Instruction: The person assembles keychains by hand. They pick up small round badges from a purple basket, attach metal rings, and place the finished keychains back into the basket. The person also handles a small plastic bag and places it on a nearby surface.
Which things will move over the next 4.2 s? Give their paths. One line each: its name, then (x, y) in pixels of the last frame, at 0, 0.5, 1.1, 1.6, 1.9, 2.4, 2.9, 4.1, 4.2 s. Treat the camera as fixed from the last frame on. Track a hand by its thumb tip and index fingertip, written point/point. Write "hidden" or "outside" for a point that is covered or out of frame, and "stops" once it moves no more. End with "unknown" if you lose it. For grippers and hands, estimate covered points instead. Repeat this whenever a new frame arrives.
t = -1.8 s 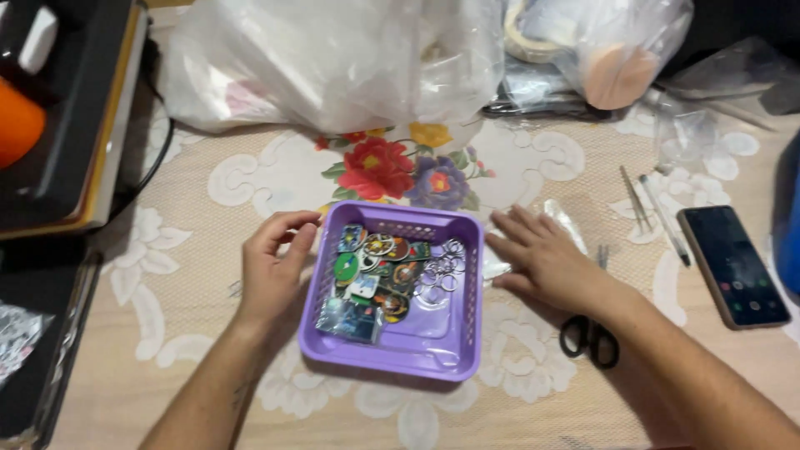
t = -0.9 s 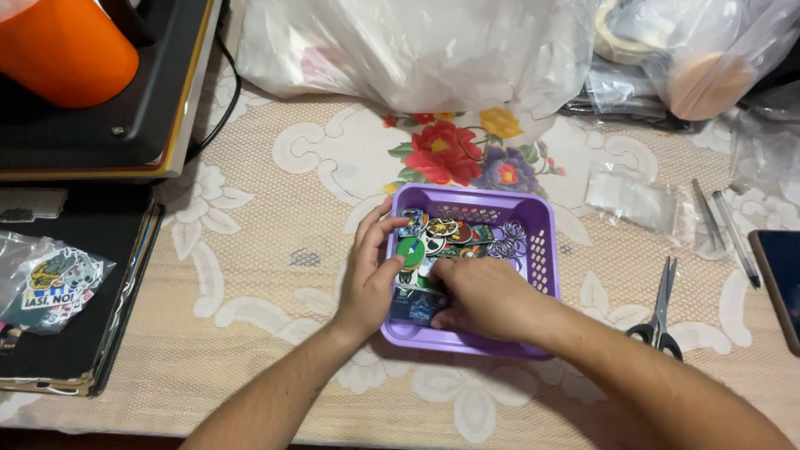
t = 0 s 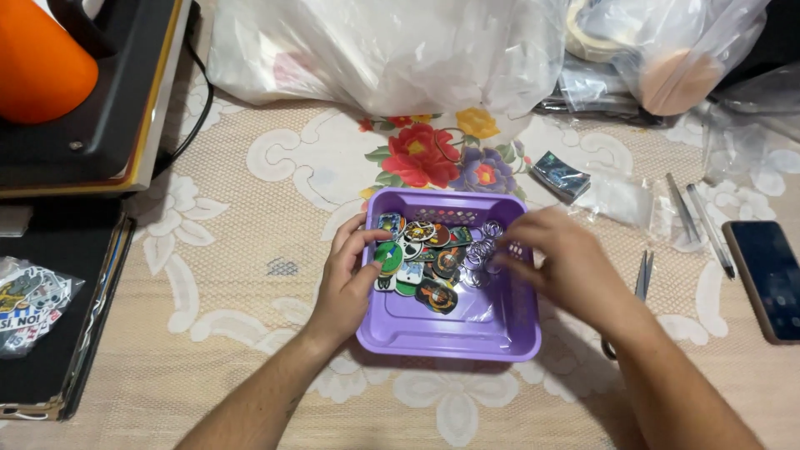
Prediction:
small packet of dark printed cards: (559, 176) (559, 176) (559, 176) (559, 176) (577, 183) (583, 180) (588, 216) (573, 214) (573, 214)
small clear plastic bag: (490, 306) (478, 303) (599, 210) (570, 230) (583, 220) (583, 220) hidden hidden hidden
left hand: (375, 266)/(391, 235) (375, 265)/(392, 237) (384, 262)/(393, 238) (501, 244)/(524, 222) (562, 176)/(580, 171) (559, 192)/(594, 165) (550, 218)/(565, 183) (364, 241)/(388, 223) (363, 241)/(388, 223)
right hand: (496, 264)/(496, 246) (494, 308)/(484, 281) (614, 222)/(615, 216) (581, 260)/(579, 242) (588, 245)/(583, 220) (624, 233)/(601, 205) (618, 226)/(616, 207) (399, 265)/(399, 264) (399, 263)/(397, 262)

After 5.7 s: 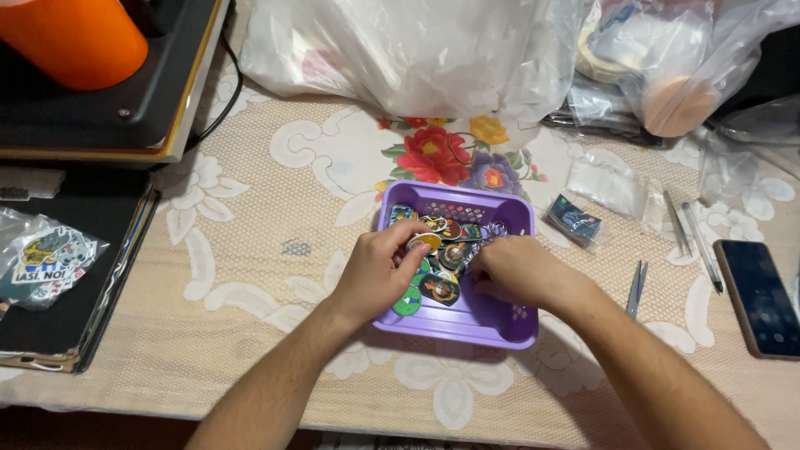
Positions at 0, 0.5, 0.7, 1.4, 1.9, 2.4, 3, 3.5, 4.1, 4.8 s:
purple plastic basket: (455, 264) (461, 265) (480, 278) stops
round yellow and blue badge: (424, 244) (420, 235) (445, 246) (531, 201) (507, 249) (489, 286) (498, 291) (499, 290) (485, 312) (496, 277)
metal key ring: hidden hidden hidden (573, 207) (498, 288) (507, 289) (511, 294) (511, 290) (508, 308) (521, 275)
left hand: (427, 246)/(433, 232) (424, 236)/(425, 229) (451, 249)/(455, 241) (549, 206)/(556, 205) (497, 299)/(496, 292) (505, 292)/(502, 279) (501, 296)/(499, 293) (505, 297)/(498, 292) (519, 320)/(499, 313) (514, 287)/(512, 278)
right hand: (479, 287)/(484, 285) (512, 234)/(517, 235) (520, 244)/(528, 245) (581, 225)/(574, 228) (506, 295)/(501, 283) (513, 288)/(509, 275) (516, 292)/(513, 287) (516, 291)/(510, 287) (517, 300)/(510, 299) (530, 271)/(526, 260)

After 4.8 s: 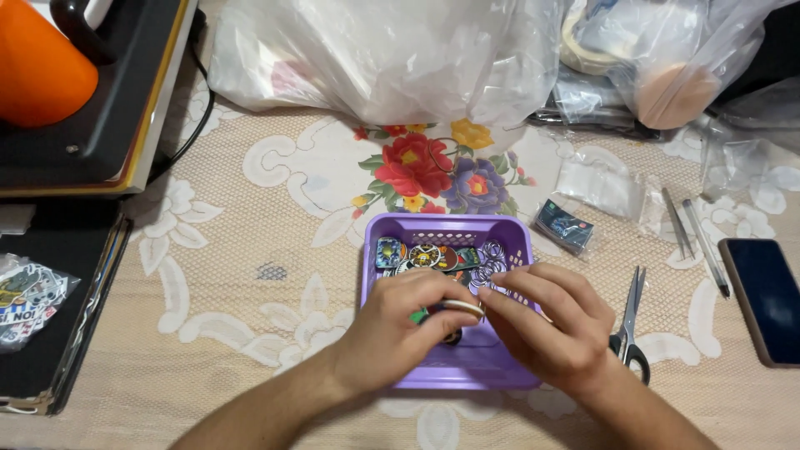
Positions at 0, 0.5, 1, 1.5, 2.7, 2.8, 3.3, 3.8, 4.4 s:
round yellow and blue badge: (458, 307) (471, 296) (473, 266) (466, 265) hidden hidden (497, 355) stops
metal key ring: (482, 306) (493, 290) (506, 269) (507, 267) hidden hidden hidden hidden (474, 357)
metal key ring: hidden hidden hidden hidden hidden hidden hidden (516, 273) (545, 255)
left hand: (477, 318)/(475, 308) (488, 301)/(491, 294) (495, 270)/(496, 263) (497, 274)/(492, 266) (509, 321)/(508, 308) (505, 318)/(504, 310) (451, 320)/(457, 326) (450, 324)/(460, 317) (483, 229)/(480, 213)
right hand: (492, 301)/(487, 290) (493, 277)/(490, 279) (505, 254)/(497, 250) (514, 244)/(512, 252) (491, 325)/(499, 326) (489, 330)/(506, 332) (473, 299)/(479, 302) (506, 283)/(509, 278) (551, 285)/(566, 246)

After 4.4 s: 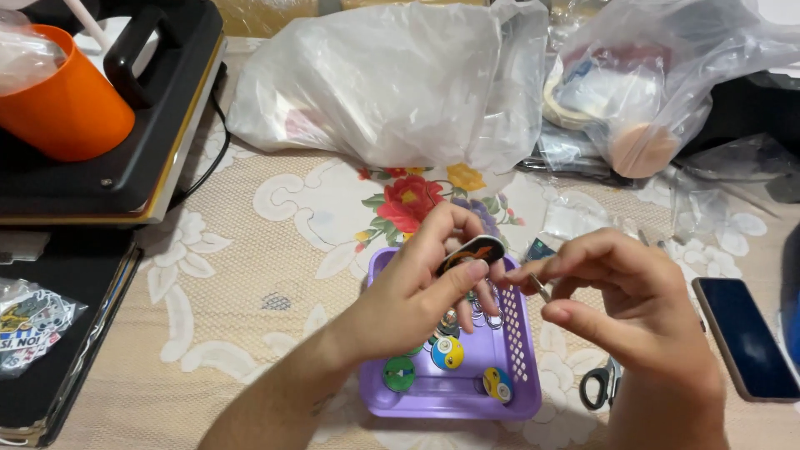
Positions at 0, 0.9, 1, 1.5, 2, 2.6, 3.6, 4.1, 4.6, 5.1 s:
dark oval picture badge: (471, 255) (488, 265) (483, 263) (473, 264) (495, 254) (503, 275) (503, 279) (503, 282) (498, 278) (494, 274)
metal key ring: (540, 288) (525, 262) (525, 261) (507, 263) (528, 275) (522, 278) (512, 300) (511, 277) (512, 277) (512, 264)
left hand: (486, 263)/(483, 250) (496, 281)/(505, 264) (491, 275)/(502, 261) (482, 274)/(486, 268) (485, 257)/(508, 253) (504, 291)/(525, 272) (511, 319)/(494, 300) (500, 287)/(498, 278) (490, 295)/(505, 295) (500, 284)/(499, 279)
right hand: (546, 314)/(558, 280) (532, 266)/(533, 251) (532, 265)/(530, 250) (512, 264)/(516, 256) (536, 275)/(540, 262) (531, 280)/(531, 271) (518, 284)/(513, 281) (519, 260)/(515, 264) (501, 262)/(508, 259) (503, 259)/(510, 245)

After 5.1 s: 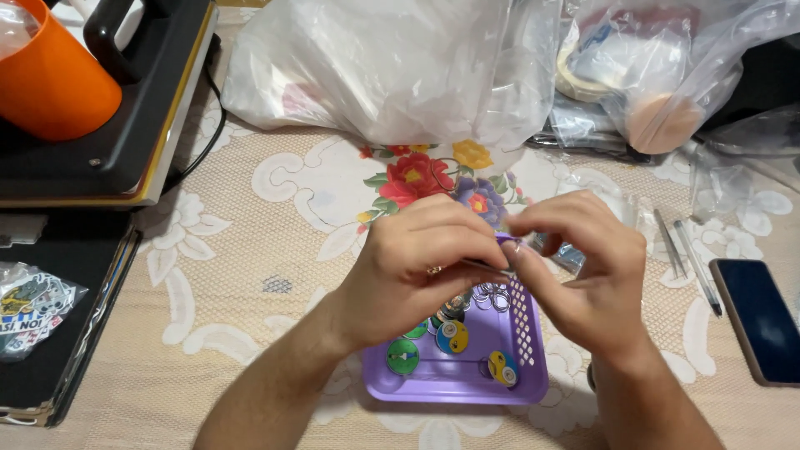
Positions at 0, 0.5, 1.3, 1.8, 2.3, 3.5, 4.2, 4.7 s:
dark oval picture badge: hidden (532, 346) (503, 337) stops
round yellow and blue badge: (451, 336) (451, 336) (462, 352) (488, 302) (476, 254) (515, 271) (502, 277) (509, 278)
metal key ring: (515, 247) hidden hidden (480, 328) stops
metal key ring: hidden hidden hidden hidden (522, 246) (529, 261) (518, 274) (512, 304)
left hand: (500, 270)/(499, 265) (481, 345)/(494, 305) (463, 331)/(464, 333) (485, 305)/(499, 296) (494, 270)/(503, 254) (511, 285)/(523, 262) (503, 293)/(499, 275) (509, 320)/(482, 322)
right hand: (505, 241)/(513, 227) (505, 320)/(501, 335) (497, 306)/(499, 309) (488, 296)/(494, 293) (525, 270)/(535, 258) (537, 255)/(532, 255) (526, 265)/(524, 264) (525, 288)/(517, 291)

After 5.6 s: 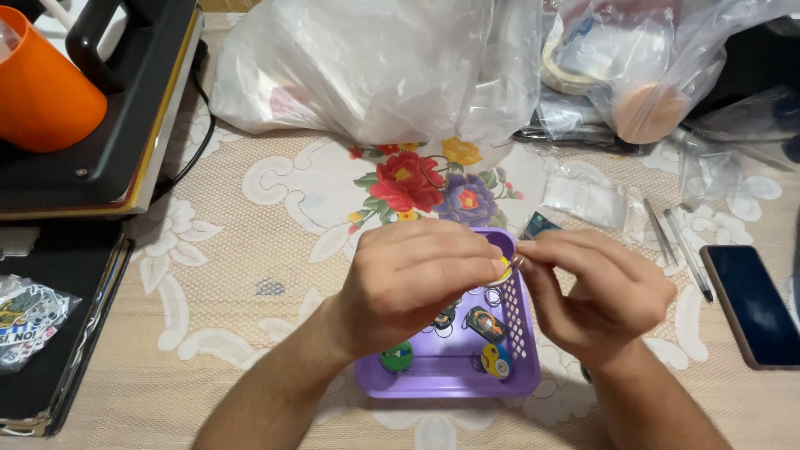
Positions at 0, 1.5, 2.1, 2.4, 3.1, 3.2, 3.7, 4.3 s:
round yellow and blue badge: (500, 270) (496, 338) (466, 346) stops
round green badge: hidden hidden hidden hidden (471, 264) (474, 256) (474, 241) (460, 232)
metal key ring: (516, 261) (507, 316) (451, 366) stops
metal key ring: hidden hidden hidden hidden (504, 274) (514, 259) (532, 255) (523, 239)
left hand: (477, 274)/(497, 271) (467, 337)/(476, 294) (424, 302)/(427, 308) (428, 299)/(431, 306) (487, 266)/(491, 259) (485, 255)/(500, 246) (485, 249)/(457, 238) (477, 239)/(489, 223)
right hand: (525, 252)/(526, 247) (512, 319)/(500, 320) (491, 296)/(488, 296) (472, 293)/(461, 291) (503, 290)/(512, 280) (519, 295)/(515, 270) (548, 267)/(516, 261) (529, 260)/(543, 236)

